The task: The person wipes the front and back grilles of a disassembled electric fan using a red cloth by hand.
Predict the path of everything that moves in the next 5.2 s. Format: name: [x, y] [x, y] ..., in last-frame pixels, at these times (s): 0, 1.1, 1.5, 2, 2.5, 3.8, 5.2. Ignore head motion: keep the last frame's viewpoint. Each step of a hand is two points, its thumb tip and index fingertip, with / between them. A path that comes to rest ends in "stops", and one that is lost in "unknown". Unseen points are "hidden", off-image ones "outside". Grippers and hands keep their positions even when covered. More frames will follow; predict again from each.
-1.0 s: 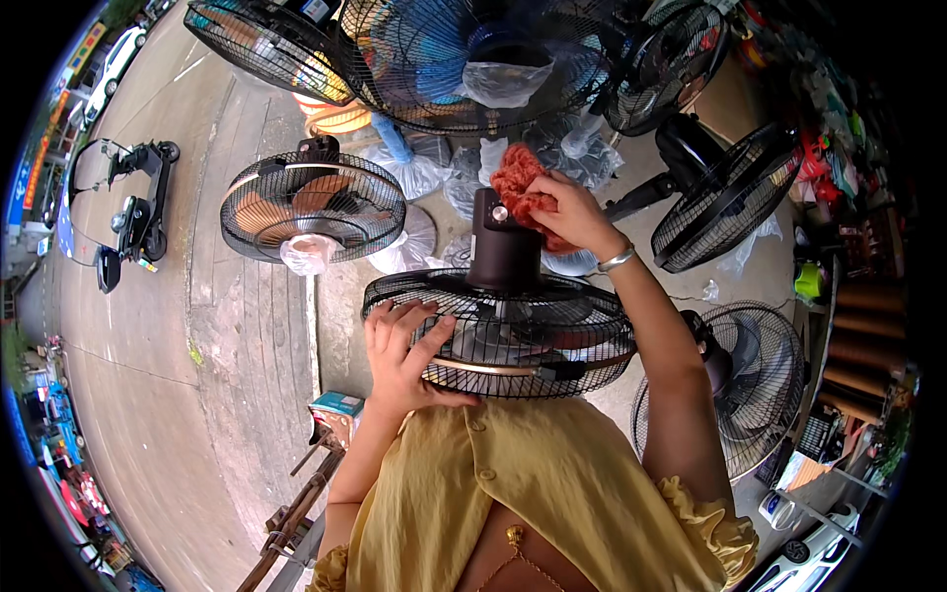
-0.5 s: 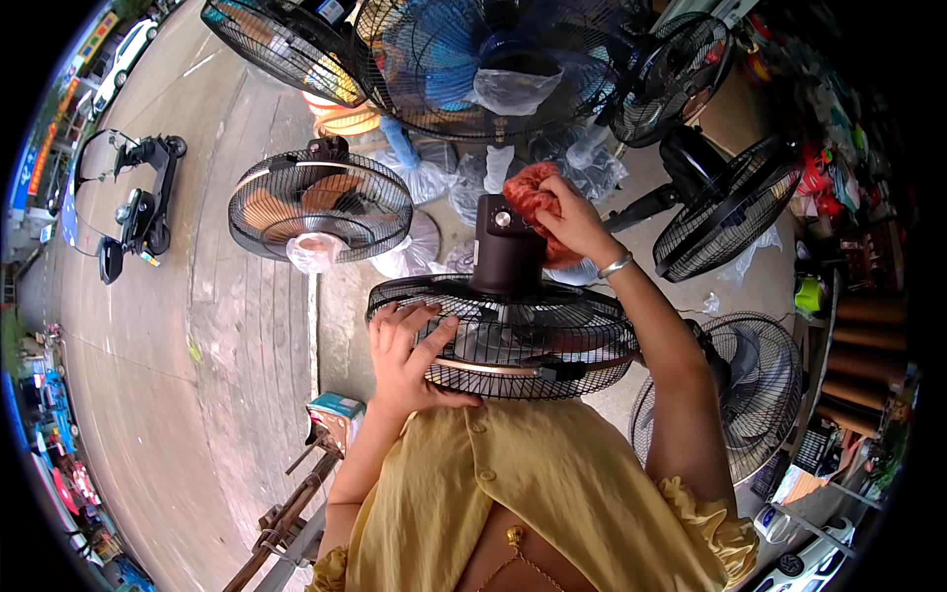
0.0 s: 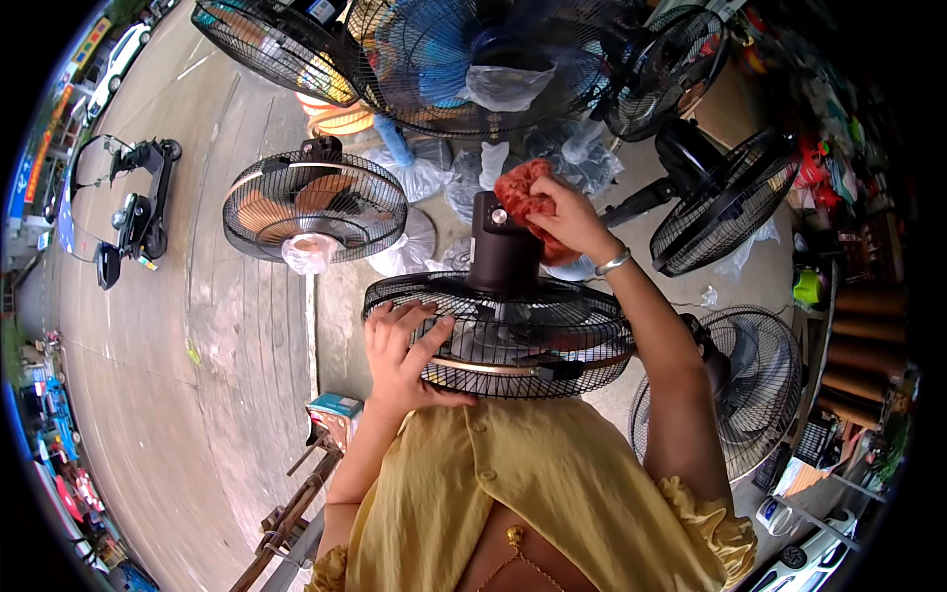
red cloth: [527, 200] [503, 240] [516, 243] [517, 245] [492, 235] [535, 249] [460, 214]
left hand: [479, 397]/[448, 317] [481, 396]/[452, 316] [484, 396]/[455, 319] [479, 399]/[451, 323] [481, 398]/[454, 321] [483, 393]/[459, 318] [468, 257]/[452, 187]
right hand: [528, 210]/[533, 188] [498, 263]/[499, 243] [552, 258]/[531, 227] [553, 255]/[534, 233] [510, 253]/[487, 228] [555, 257]/[555, 239] [483, 264]/[470, 212]

